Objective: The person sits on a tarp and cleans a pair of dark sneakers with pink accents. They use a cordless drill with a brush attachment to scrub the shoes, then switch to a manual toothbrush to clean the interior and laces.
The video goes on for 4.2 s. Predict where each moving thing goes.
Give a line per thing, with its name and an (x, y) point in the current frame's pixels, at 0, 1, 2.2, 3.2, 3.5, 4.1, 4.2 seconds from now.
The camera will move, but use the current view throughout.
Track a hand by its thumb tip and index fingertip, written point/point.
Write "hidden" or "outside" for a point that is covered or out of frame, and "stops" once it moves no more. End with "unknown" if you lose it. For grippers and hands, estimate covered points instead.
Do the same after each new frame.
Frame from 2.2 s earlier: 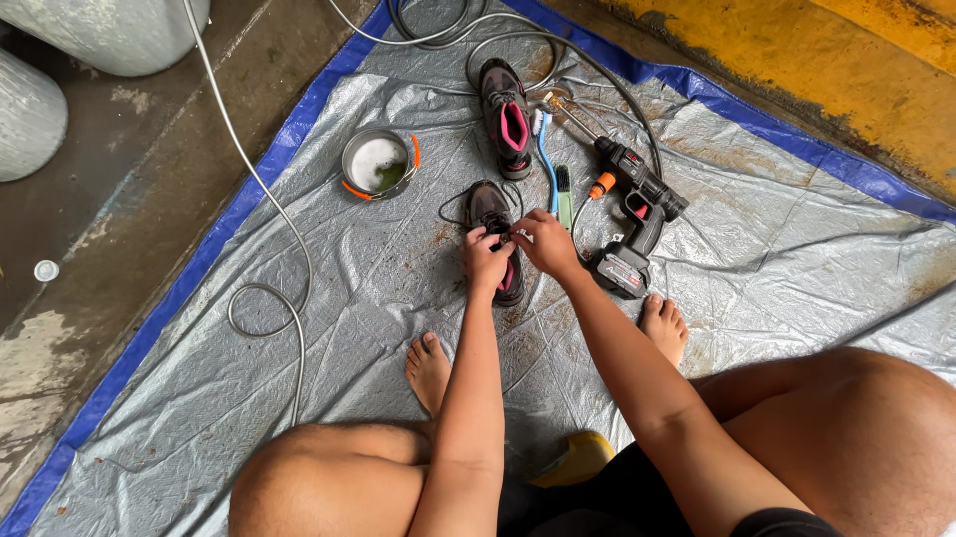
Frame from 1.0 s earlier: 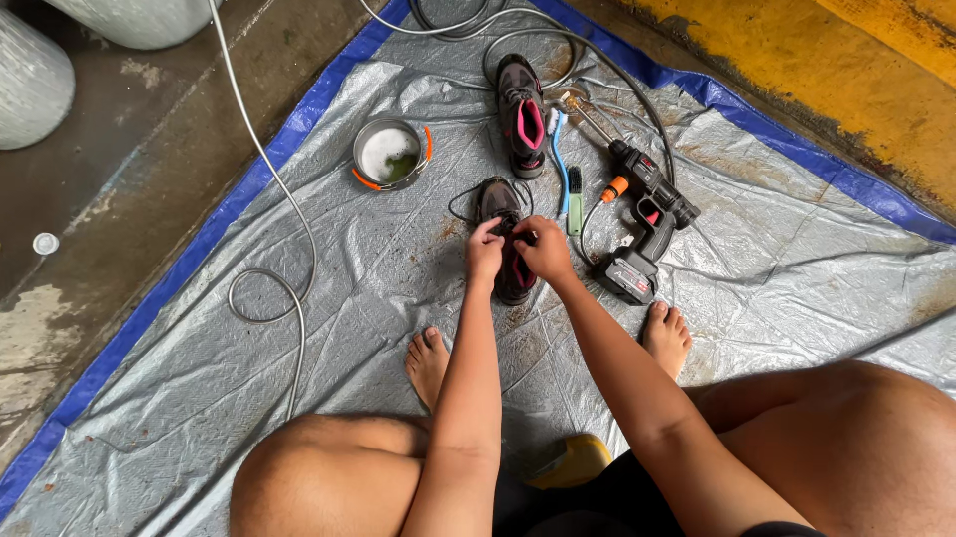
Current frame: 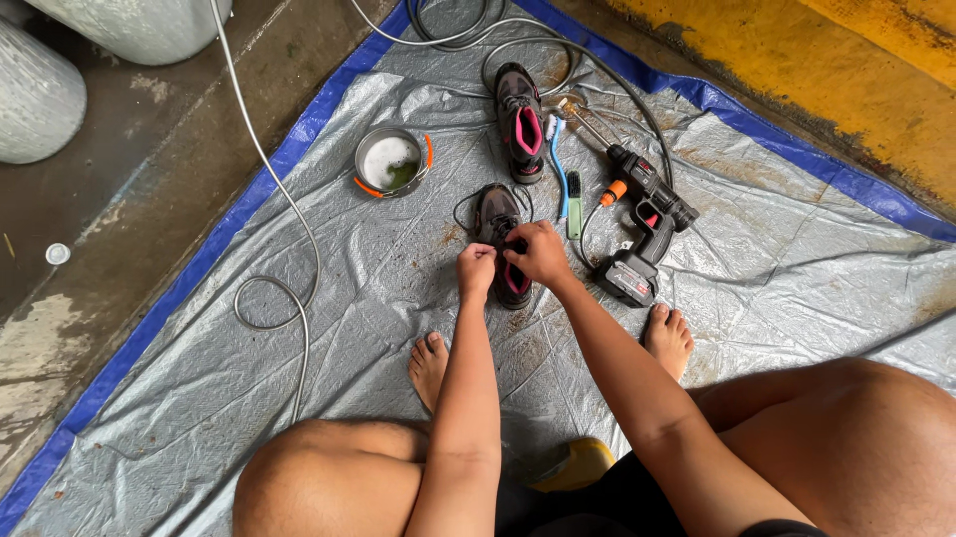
left hand: (495, 249)/(494, 247) (498, 247)/(501, 248) (521, 250)/(520, 248) (516, 243)/(505, 227) (495, 252)/(492, 234) (492, 262)/(490, 252) (498, 256)/(496, 251)
right hand: (504, 255)/(507, 241) (495, 246)/(503, 245) (534, 244)/(532, 230) (513, 258)/(517, 230) (529, 255)/(533, 238) (538, 263)/(530, 248) (530, 272)/(525, 259)

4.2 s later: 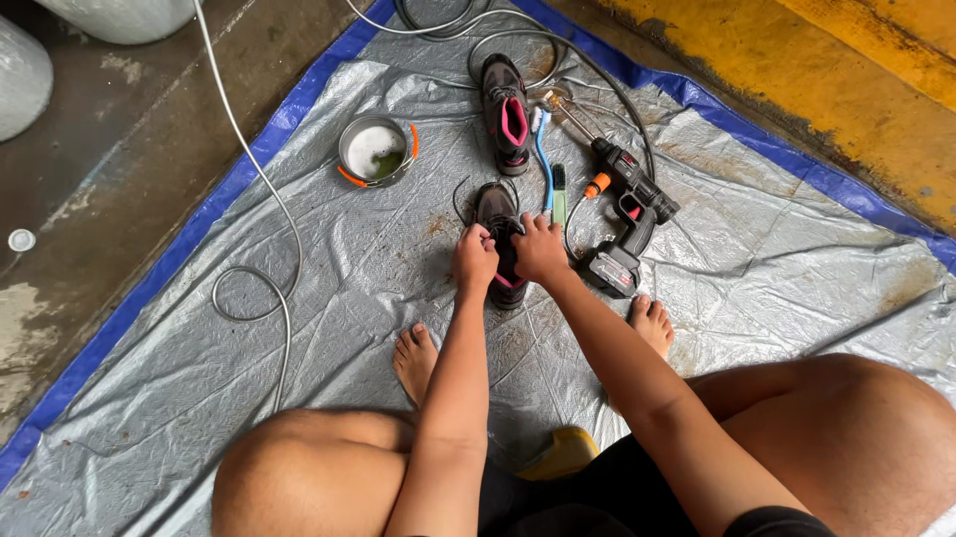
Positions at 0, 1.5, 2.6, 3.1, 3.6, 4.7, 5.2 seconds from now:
left hand: (488, 242)/(486, 237) (499, 220)/(490, 223) (487, 242)/(485, 233) (488, 230)/(479, 227) (489, 229)/(485, 213) (486, 244)/(492, 204) (491, 239)/(494, 204)
right hand: (521, 258)/(515, 246) (521, 223)/(528, 216) (506, 249)/(515, 237) (500, 218)/(519, 211) (507, 253)/(501, 215) (531, 238)/(512, 209) (530, 243)/(516, 210)

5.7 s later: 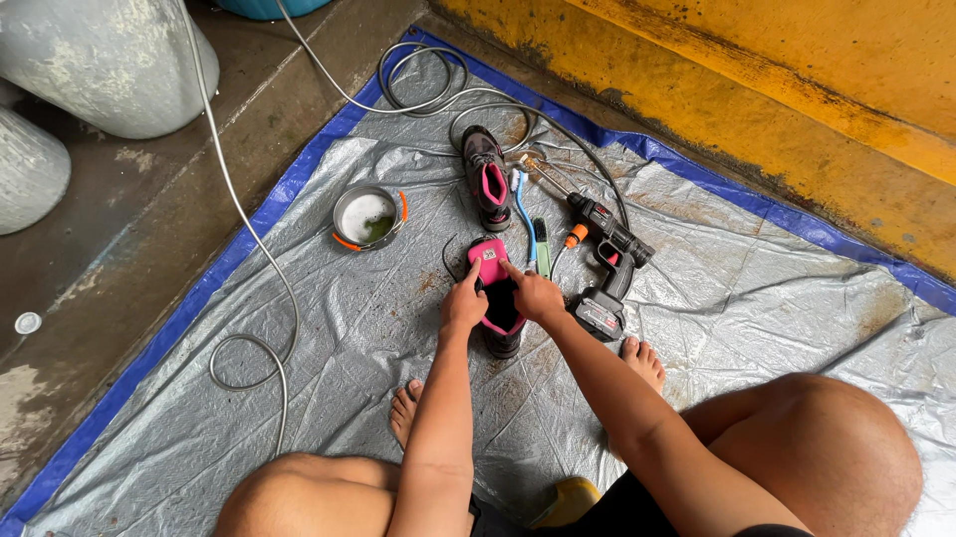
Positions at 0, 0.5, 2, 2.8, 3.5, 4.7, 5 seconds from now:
right hand: (515, 292)/(502, 262) (516, 294)/(501, 267) (515, 299)/(501, 273) (510, 297)/(509, 278) (486, 309)/(489, 309) stops

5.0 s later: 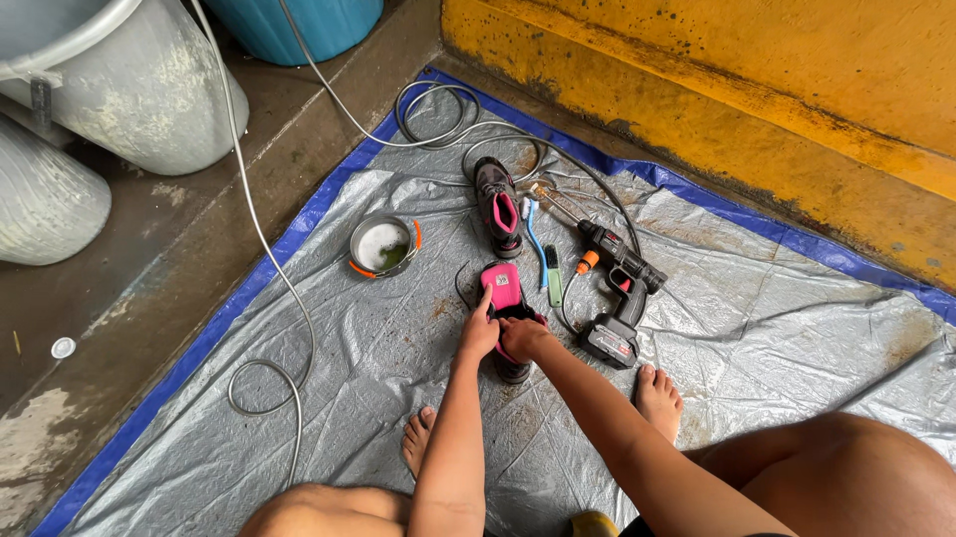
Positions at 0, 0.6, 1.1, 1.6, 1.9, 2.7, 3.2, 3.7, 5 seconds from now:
left hand: (490, 321)/(491, 283) (490, 321)/(489, 285) (490, 318)/(489, 282) (489, 312)/(482, 306) (486, 318)/(480, 315) (503, 311)/(500, 295) (494, 313)/(493, 293) (500, 321)/(495, 287) (494, 309)/(495, 297)
right hand: (506, 337)/(508, 339) (510, 337)/(508, 335) (517, 337)/(517, 333) (540, 318)/(540, 311) (541, 320)/(540, 312) (516, 293)/(523, 283) (513, 327)/(506, 298) (519, 311)/(513, 302) (516, 313)/(517, 301)

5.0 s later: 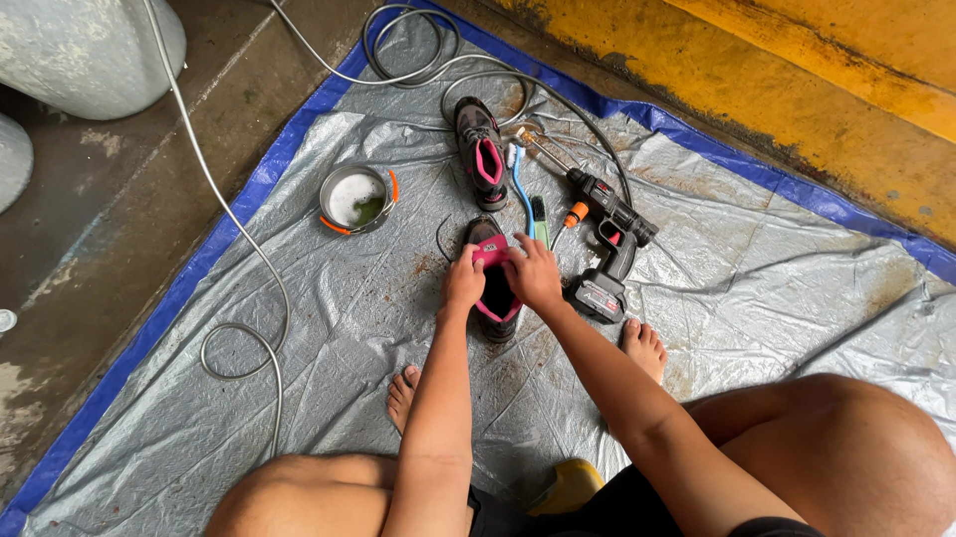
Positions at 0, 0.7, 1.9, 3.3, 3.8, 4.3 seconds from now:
dark sneaker with pink lining: (491, 279) (493, 276) (488, 266) (473, 271) stops
left hand: (480, 260)/(481, 248) (478, 281)/(474, 244) (474, 271)/(469, 236) (511, 273)/(515, 261) (562, 266)/(554, 274) (591, 271)/(589, 262)
right hand: (504, 264)/(505, 252) (518, 264)/(512, 276) (519, 272)/(519, 258) (533, 281)/(531, 277) (570, 265)/(575, 267) (596, 267)/(612, 259)

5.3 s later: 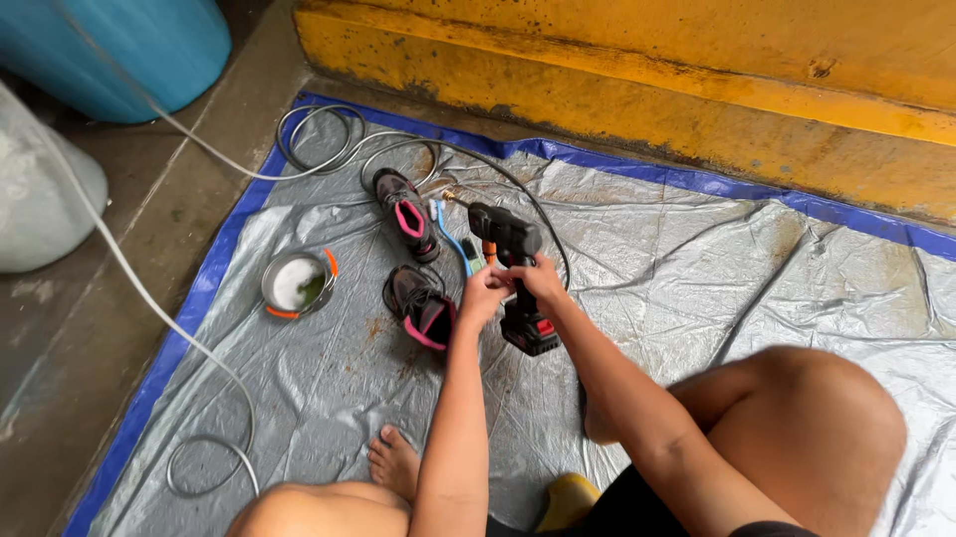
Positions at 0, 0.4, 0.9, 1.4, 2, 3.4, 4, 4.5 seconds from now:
dark sneaker with pink lining: (423, 310) (421, 330) (418, 328) (421, 329) (421, 330) (420, 315) stops
black cordless drill-style washer gun: (511, 261) (485, 281) (446, 267) (448, 267) (447, 273) (473, 274) (467, 295) (462, 298)
left hand: (518, 285)/(513, 276) (452, 298)/(450, 296) (411, 325)/(411, 314) (399, 310)/(401, 307) (400, 318)/(404, 290) (400, 325)/(386, 286) stops
right hand: (507, 273)/(513, 262) (481, 291)/(487, 280) (447, 285)/(451, 263) (463, 284)/(448, 266) (467, 288)/(453, 273) (493, 289)/(486, 271) (498, 297)/(480, 289) (498, 299)/(480, 293)

